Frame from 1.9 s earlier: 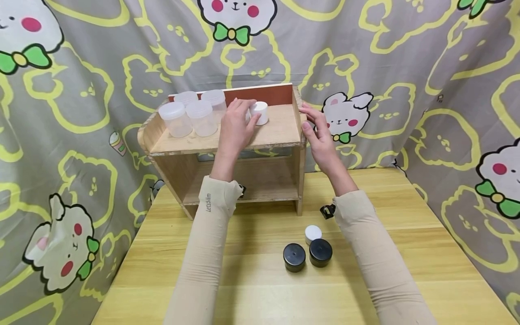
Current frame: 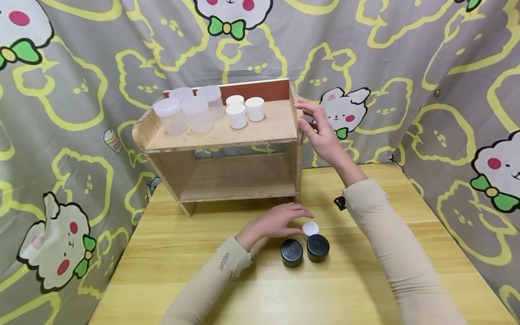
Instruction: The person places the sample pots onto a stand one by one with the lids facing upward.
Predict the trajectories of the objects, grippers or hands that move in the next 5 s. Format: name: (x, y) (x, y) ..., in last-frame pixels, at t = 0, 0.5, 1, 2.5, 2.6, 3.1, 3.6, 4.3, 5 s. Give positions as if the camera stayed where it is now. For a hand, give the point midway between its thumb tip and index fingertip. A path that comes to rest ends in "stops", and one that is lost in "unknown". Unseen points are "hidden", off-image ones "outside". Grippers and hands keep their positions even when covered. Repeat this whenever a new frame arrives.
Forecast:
small white sample pot: (310, 230) (310, 230) (310, 230) (298, 204) (296, 199) (282, 170) (267, 140) (254, 115) (256, 116)
left hand: (310, 227) (313, 233) (314, 233) (302, 205) (300, 200) (284, 169) (269, 137) (256, 109) (257, 111)

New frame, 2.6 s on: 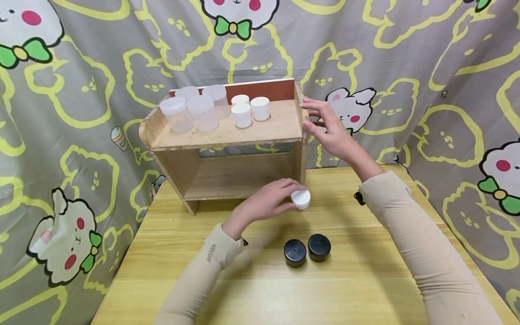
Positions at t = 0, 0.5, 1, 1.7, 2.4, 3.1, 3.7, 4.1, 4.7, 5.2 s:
small white sample pot: (301, 199) (287, 169) (273, 139) (260, 114) stops
left hand: (304, 199) (289, 168) (274, 136) (262, 109) (262, 110) stops

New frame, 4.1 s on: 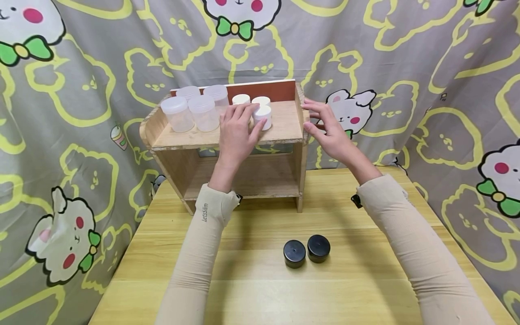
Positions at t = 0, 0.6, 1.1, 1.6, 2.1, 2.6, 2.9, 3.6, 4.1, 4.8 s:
black sample pot: (294, 254) (294, 254) (294, 254) (294, 254) (294, 254) (294, 254) (295, 253) (295, 248) (298, 221) (289, 163)
left hand: (262, 110) (262, 111) (262, 113) (275, 150) (291, 214) (301, 249) (301, 255) (301, 250) (303, 224) (295, 163)

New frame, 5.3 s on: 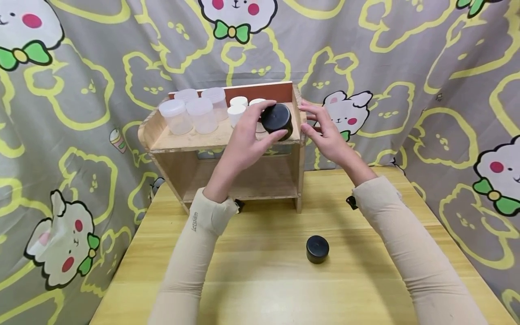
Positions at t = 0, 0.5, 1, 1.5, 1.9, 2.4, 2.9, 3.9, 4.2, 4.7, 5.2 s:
black sample pot: (277, 121) (281, 102) (278, 101) (278, 106) stops
left hand: (282, 116) (286, 96) (281, 94) (282, 98) (282, 99) (281, 100) (279, 100) (282, 97) (282, 108) (293, 172) (308, 230)

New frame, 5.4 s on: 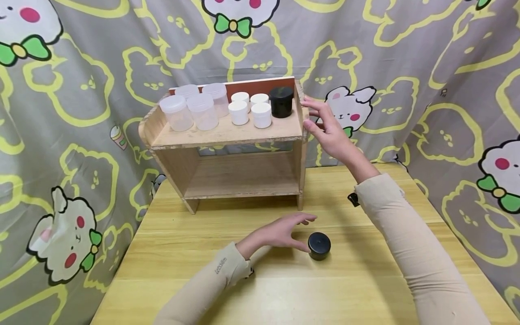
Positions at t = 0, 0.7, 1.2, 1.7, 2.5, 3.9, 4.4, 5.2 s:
black sample pot: (318, 246) (318, 246) (318, 244) (315, 238) (306, 216) (286, 119) (285, 106) (285, 109)
left hand: (315, 235) (322, 246) (323, 247) (319, 239) (310, 216) (288, 116) (287, 100) (286, 101)

